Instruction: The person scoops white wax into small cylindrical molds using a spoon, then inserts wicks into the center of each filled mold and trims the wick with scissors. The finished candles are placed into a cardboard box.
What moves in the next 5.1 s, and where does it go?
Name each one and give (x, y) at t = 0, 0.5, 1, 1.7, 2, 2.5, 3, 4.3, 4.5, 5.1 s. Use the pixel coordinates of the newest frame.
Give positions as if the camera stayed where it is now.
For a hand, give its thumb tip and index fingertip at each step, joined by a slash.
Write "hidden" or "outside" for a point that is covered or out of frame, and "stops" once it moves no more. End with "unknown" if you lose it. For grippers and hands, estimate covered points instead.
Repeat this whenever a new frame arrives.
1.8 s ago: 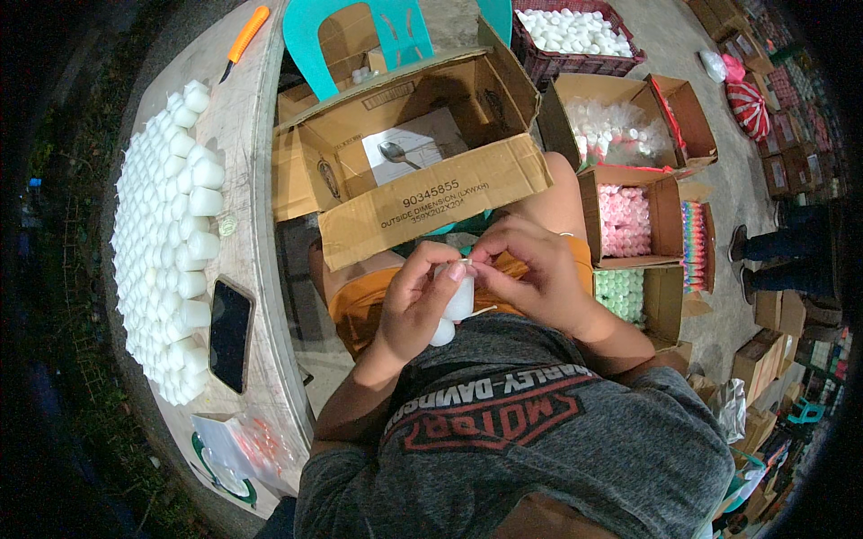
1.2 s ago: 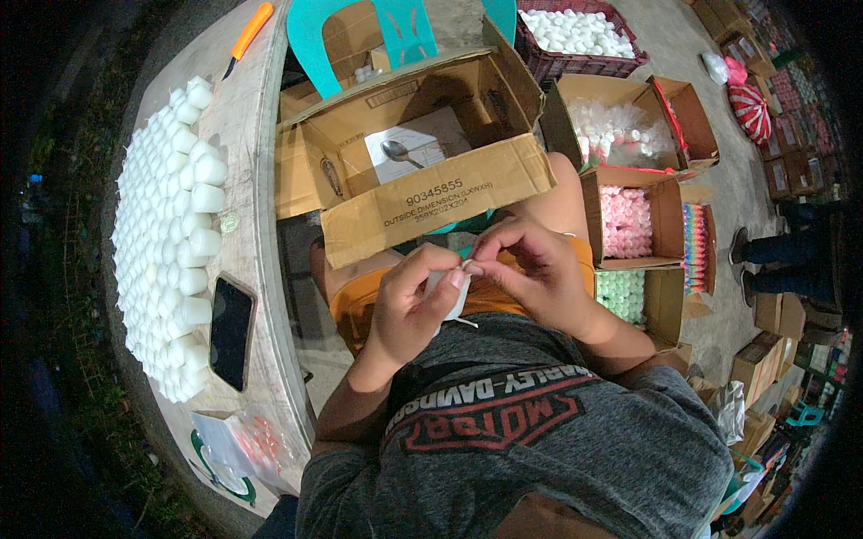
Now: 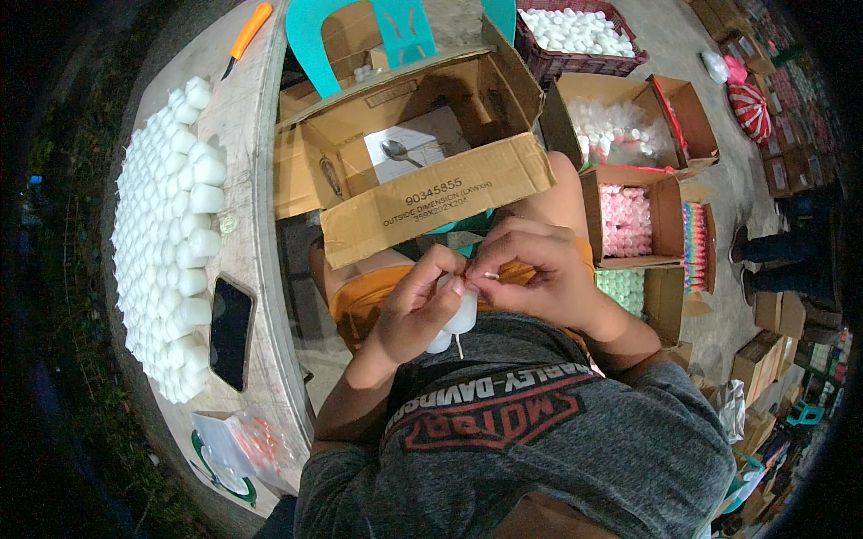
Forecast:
white cylindrical candle: (458, 309) (453, 334) (421, 264) (417, 255) (438, 267) (390, 261) (355, 267) (378, 248) (370, 220) (395, 202)
white cylindrical candle: (437, 340) (429, 361) (429, 319) (426, 315) (436, 330) (405, 316) (371, 298) (385, 297) (384, 272) (394, 252)
pink-handled scissors: hidden hidden hidden hidden hidden hidden hidden (447, 99) (469, 195) (453, 231)
left hand: (460, 285)/(465, 283) (455, 301)/(461, 311) (397, 231)/(421, 238) (397, 233)/(405, 210) (442, 264)/(448, 240) (368, 245)/(405, 249) (331, 245)/(367, 257) (368, 244)/(391, 229) (362, 212)/(381, 179) (392, 197)/(418, 188)
right hand: (479, 287)/(480, 273) (507, 290)/(505, 279) (457, 313)/(442, 263) (464, 349)/(455, 340) (484, 273)/(478, 262) (417, 134)/(415, 145) (496, 165)/(498, 163) (466, 111)/(471, 93) (463, 201)/(456, 211) (453, 234)/(438, 256)

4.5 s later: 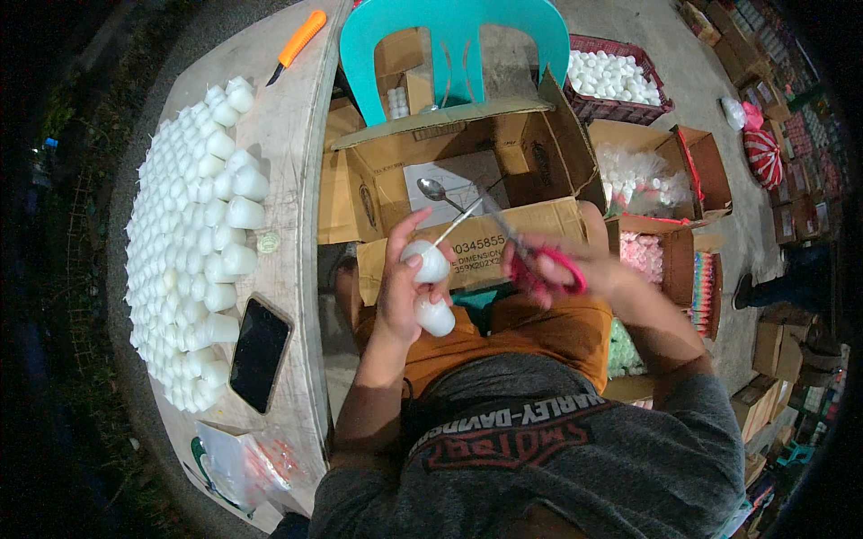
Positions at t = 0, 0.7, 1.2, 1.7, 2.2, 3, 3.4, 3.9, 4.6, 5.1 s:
white cylindrical candle: (425, 263) (450, 248) (455, 248) (463, 236) (425, 207) (450, 249) (441, 247) (438, 245) (388, 219) (377, 223)
white cylindrical candle: (434, 315) (445, 297) (437, 288) (444, 277) (456, 248) (478, 231) (469, 232) (467, 232) (391, 252) (393, 260)
pink-handled scissors: (526, 252) (512, 282) (522, 269) (509, 249) (492, 250) (508, 245) (509, 269) (514, 266) (466, 192) (450, 169)
left hand: (420, 256)/(436, 222) (449, 244)/(471, 235) (456, 248)/(473, 243) (466, 227)/(484, 228) (402, 192)/(421, 181) (494, 250)/(474, 210) (479, 252)/(475, 227) (481, 254)/(481, 223) (366, 221)/(397, 211) (357, 224)/(383, 205)
right hand: (524, 259)/(510, 264) (510, 289)/(489, 305) (525, 271)/(498, 304) (518, 249)/(483, 276) (467, 275)/(486, 233) (489, 270)/(493, 235) (495, 297)/(504, 252) (498, 298)/(496, 279) (484, 169)/(480, 160) (463, 214)/(461, 208)

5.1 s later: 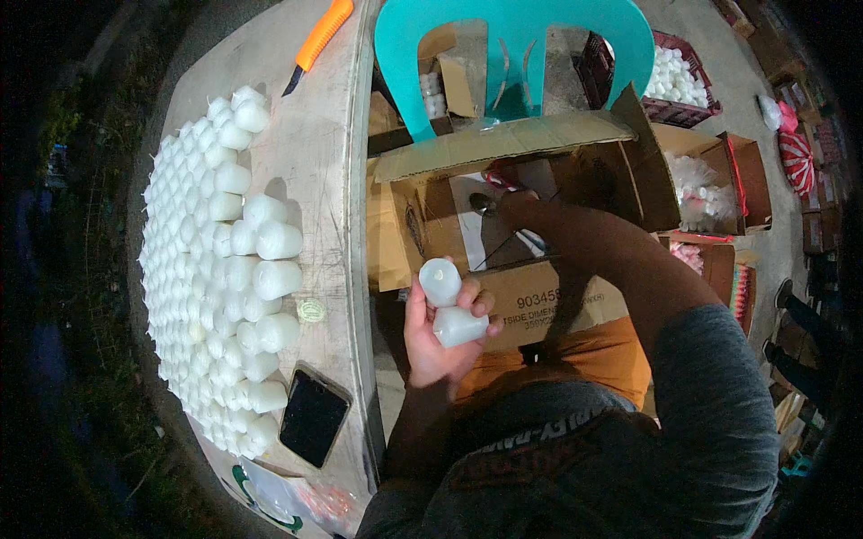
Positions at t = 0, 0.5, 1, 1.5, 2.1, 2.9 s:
white cylindrical candle: (440, 282) (428, 276) (527, 296) (513, 307) (544, 312) (490, 323)
white cylindrical candle: (460, 326) (445, 313) (515, 326) (514, 343) (547, 344) (497, 351)
metal spoon: (489, 209) (519, 184) (548, 321) (753, 453) (616, 462) (759, 333)
left hand: (414, 281)/(446, 262) (411, 284)/(440, 263) (495, 297)/(529, 295) (497, 300)/(519, 297) (510, 312)/(544, 312) (484, 312)/(511, 310)
right hand: (512, 229)/(509, 220) (525, 198)/(526, 193) (544, 346)/(549, 332) (664, 380)/(659, 380) (628, 323)/(630, 326) (581, 290)/(578, 291)

